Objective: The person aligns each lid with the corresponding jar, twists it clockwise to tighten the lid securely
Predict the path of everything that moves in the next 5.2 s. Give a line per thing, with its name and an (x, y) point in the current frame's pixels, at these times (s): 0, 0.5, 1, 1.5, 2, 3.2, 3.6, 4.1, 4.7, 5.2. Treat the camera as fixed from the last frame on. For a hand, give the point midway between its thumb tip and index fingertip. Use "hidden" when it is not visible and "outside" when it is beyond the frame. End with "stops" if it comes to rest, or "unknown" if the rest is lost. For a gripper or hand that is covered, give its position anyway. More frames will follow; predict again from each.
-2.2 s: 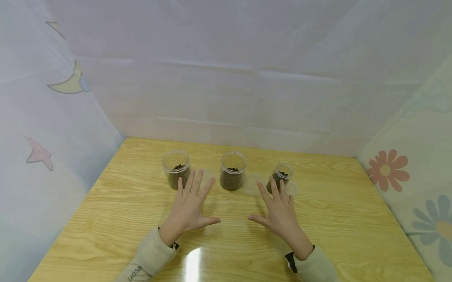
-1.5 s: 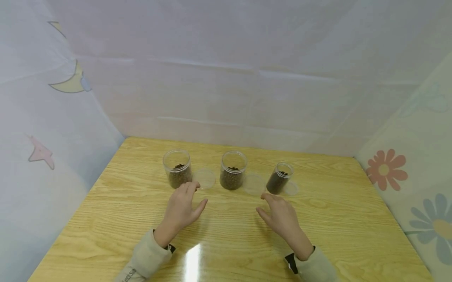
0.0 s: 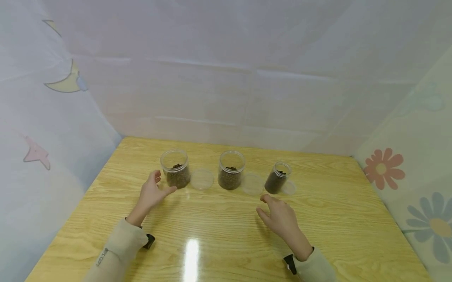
left hand: (171, 179) (174, 172) (176, 169) (179, 168) stops
right hand: (263, 207) (261, 205) (259, 205) (255, 206) (239, 200) (204, 189) (201, 184) (198, 180) stops

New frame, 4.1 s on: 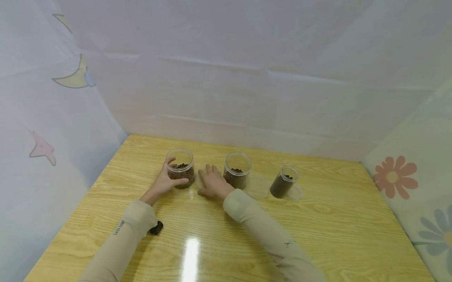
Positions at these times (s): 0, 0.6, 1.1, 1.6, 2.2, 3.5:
wide clear jar of coffee beans: (182, 168) (181, 169) (181, 170) (180, 173) (184, 177) (199, 191)
wide translucent plastic lid: (206, 179) (206, 180) (205, 182) (207, 187) (211, 194) (233, 208)
left hand: (185, 169) (185, 169) (185, 170) (184, 172) (188, 178) (204, 192)
right hand: (202, 181) (201, 179) (201, 183) (203, 188) (209, 195) (231, 206)

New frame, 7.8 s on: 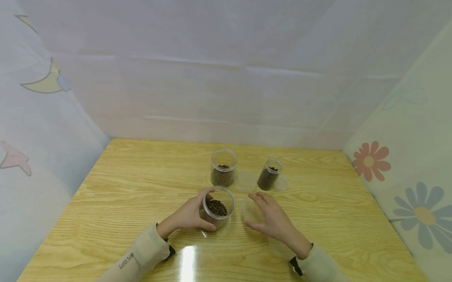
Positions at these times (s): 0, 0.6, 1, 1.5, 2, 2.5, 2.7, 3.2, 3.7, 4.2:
wide translucent plastic lid: (254, 210) (258, 205) (258, 205) (257, 205) (255, 204) (252, 204) (250, 203) (246, 202) (240, 202) (237, 202)
right hand: (252, 209) (256, 203) (256, 204) (255, 204) (252, 204) (248, 203) (247, 202) (243, 202) (237, 202) (234, 203)

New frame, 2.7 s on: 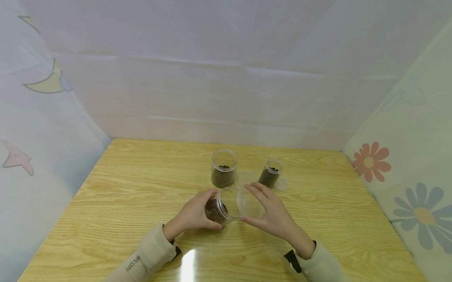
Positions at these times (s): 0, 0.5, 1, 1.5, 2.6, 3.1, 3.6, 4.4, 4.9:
wide translucent plastic lid: (250, 203) (246, 202) (240, 202) (237, 202) stops
right hand: (247, 202) (243, 202) (237, 201) (234, 202) (235, 209) (234, 206) (235, 210) stops

